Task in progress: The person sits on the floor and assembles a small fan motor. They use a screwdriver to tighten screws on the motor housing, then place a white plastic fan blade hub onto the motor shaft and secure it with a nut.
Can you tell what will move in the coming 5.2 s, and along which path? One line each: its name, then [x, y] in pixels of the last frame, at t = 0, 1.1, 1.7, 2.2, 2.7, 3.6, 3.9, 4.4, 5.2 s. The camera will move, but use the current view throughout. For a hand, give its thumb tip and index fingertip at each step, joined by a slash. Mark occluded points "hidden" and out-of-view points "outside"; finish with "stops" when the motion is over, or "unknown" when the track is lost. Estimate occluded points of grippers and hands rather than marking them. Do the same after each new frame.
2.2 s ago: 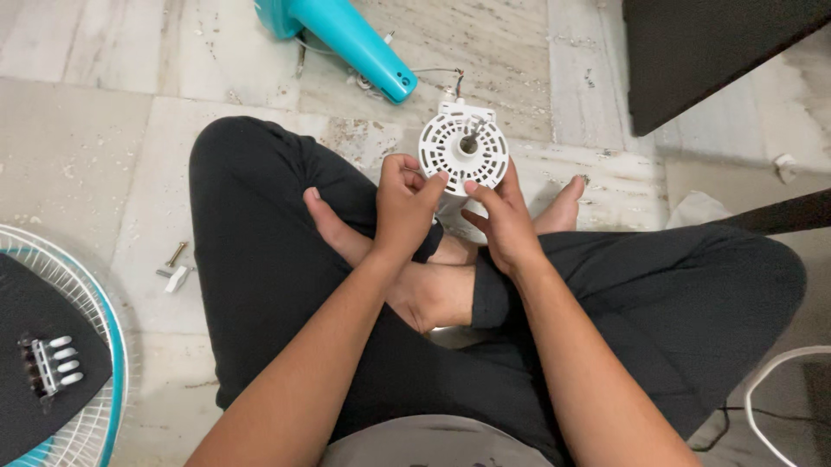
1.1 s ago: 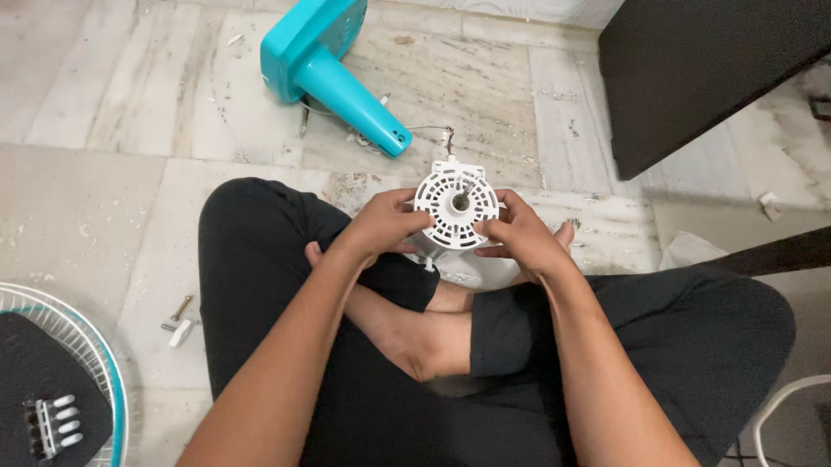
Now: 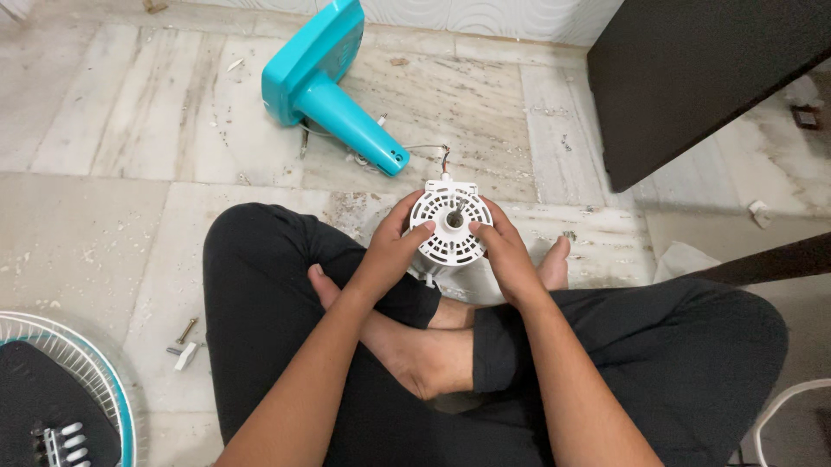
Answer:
left hand: [433, 226]/[428, 192] [436, 233]/[430, 205] [431, 232]/[428, 207] [441, 244]/[433, 205] [450, 264]/[447, 213] [461, 263]/[438, 211] [462, 261]/[437, 208] [463, 268]/[443, 205] [460, 262]/[443, 200]
right hand: [473, 226]/[470, 199] [486, 226]/[478, 208] [491, 225]/[481, 215] [478, 235]/[482, 207] [484, 229]/[482, 212] [484, 224]/[477, 205] [483, 226]/[476, 206] [467, 224]/[470, 203] [456, 243]/[468, 202]

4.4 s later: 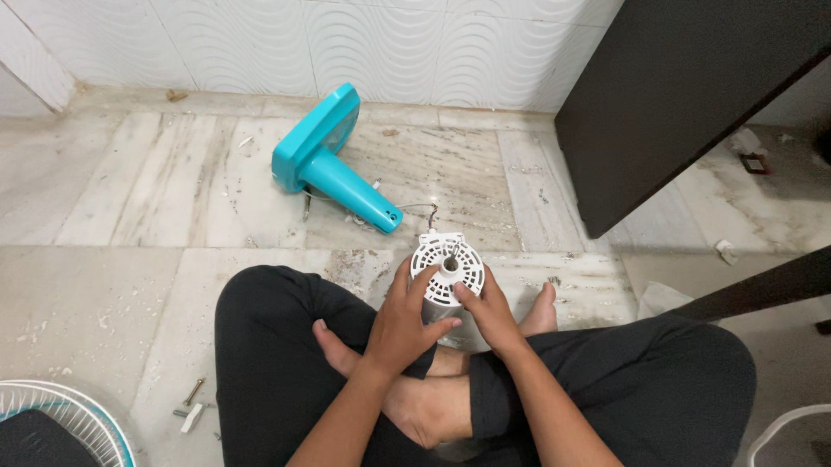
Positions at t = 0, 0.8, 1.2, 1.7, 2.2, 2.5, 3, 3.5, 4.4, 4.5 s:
white fan motor with round vented cover: [447, 272] [446, 275] [443, 281] [444, 286] [450, 298] [448, 296] stops
left hand: [458, 325]/[435, 265] [454, 319]/[435, 262] [426, 281]/[404, 251] [425, 288]/[411, 252] [424, 291]/[419, 267] [421, 287]/[414, 267] [419, 283]/[413, 263] [422, 284]/[417, 265] [417, 278]/[412, 261] [417, 278]/[412, 262]
right hand: [460, 282]/[462, 261] [450, 301]/[460, 261] [462, 308]/[460, 257] [461, 280]/[459, 258] [466, 281]/[460, 265] [467, 278]/[465, 257] [448, 303]/[444, 279] [450, 294]/[447, 284] [441, 304]/[443, 295] [442, 303]/[444, 296]

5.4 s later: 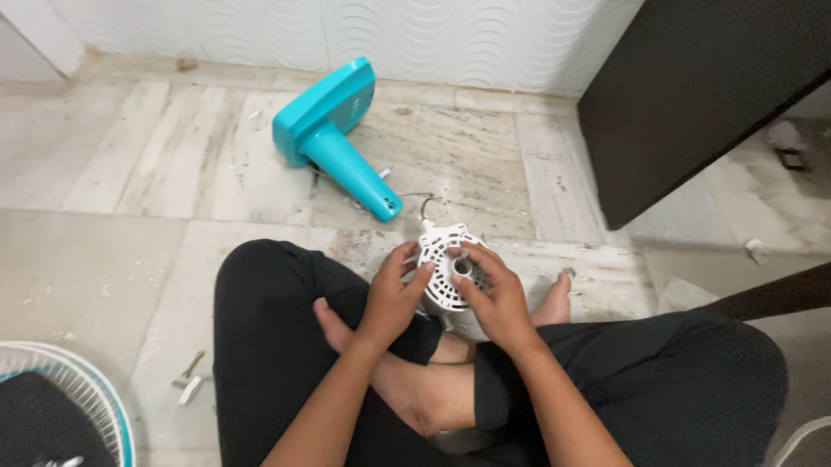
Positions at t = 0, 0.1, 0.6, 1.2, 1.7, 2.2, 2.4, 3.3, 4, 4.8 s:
left hand: [430, 266]/[417, 243] [429, 266]/[416, 243] [429, 272]/[417, 250] [429, 275]/[437, 246] [436, 280]/[438, 247] [450, 288]/[436, 250] [450, 285]/[435, 254] [467, 270]/[465, 240] [511, 202]/[500, 194] [551, 202]/[551, 193]
right hand: [454, 278]/[453, 251] [453, 280]/[452, 255] [460, 276]/[453, 264] [461, 272]/[459, 267] [467, 267]/[464, 262] [473, 259]/[468, 254] [478, 256]/[472, 251] [466, 264]/[461, 253] [559, 195]/[555, 186] [606, 208]/[605, 209]

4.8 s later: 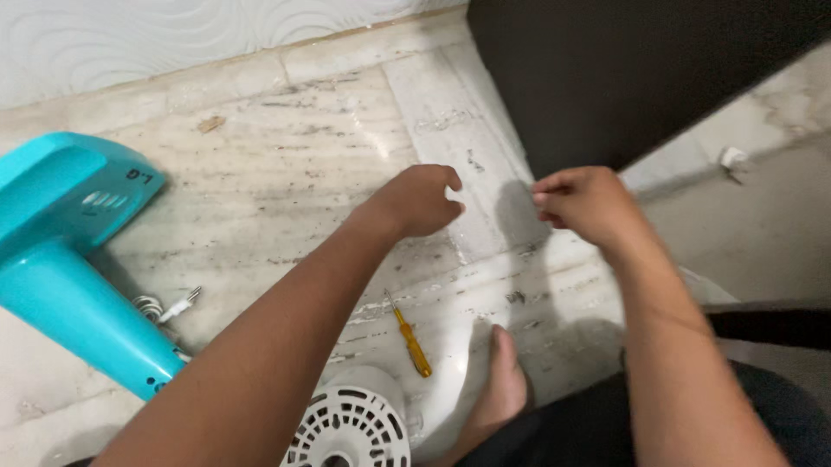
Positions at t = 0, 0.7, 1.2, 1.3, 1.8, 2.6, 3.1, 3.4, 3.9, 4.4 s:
white fan motor with round vented cover: [343, 445] [343, 445] [343, 445] [343, 445] [343, 445] [343, 445] [351, 447] [340, 449] [317, 465] outside
small metal screw: hidden hidden hidden hidden [512, 268] [466, 365] [424, 453] [394, 446] [352, 436] [346, 443]
left hand: [460, 208]/[457, 186] [511, 286]/[512, 271] [504, 281]/[506, 283] [504, 285]/[506, 286] [462, 302]/[461, 299] outside outside/[325, 447] outside outside outside
right hand: [540, 196]/[539, 194] [531, 284]/[536, 283] [537, 265]/[549, 275] [535, 259]/[546, 269] [483, 274]/[477, 262] outside [390, 461]/[389, 448] [360, 453]/[366, 443] [357, 460]/[358, 445] [350, 465]/[349, 447]

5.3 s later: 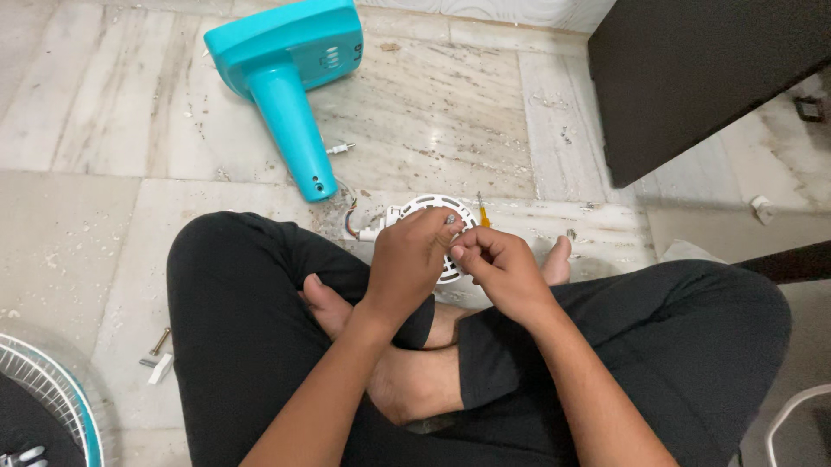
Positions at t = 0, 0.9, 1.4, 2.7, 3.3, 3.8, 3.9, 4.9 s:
left hand: [456, 223]/[456, 219] [459, 234]/[456, 229] [449, 227]/[449, 223] [448, 223]/[449, 218] [448, 226]/[447, 222] [451, 223]/[441, 233] [449, 224]/[442, 232] [447, 223]/[449, 220]
right hand: [456, 250]/[453, 256] [456, 249]/[453, 254] [457, 248]/[454, 253] [453, 244]/[453, 250] [454, 249]/[450, 248] [450, 257]/[446, 251] [449, 257]/[446, 253] [441, 259]/[444, 253]

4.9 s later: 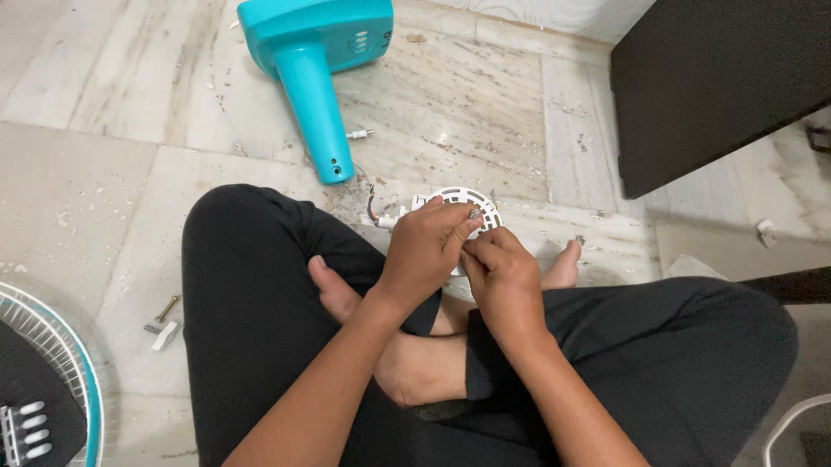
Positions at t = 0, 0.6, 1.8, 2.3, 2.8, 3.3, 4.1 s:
left hand: [476, 217]/[477, 214] [481, 220]/[479, 222] [474, 221]/[480, 220] [485, 224]/[479, 230] [486, 228]/[480, 231] [486, 228]/[480, 229] [487, 228]/[476, 240]

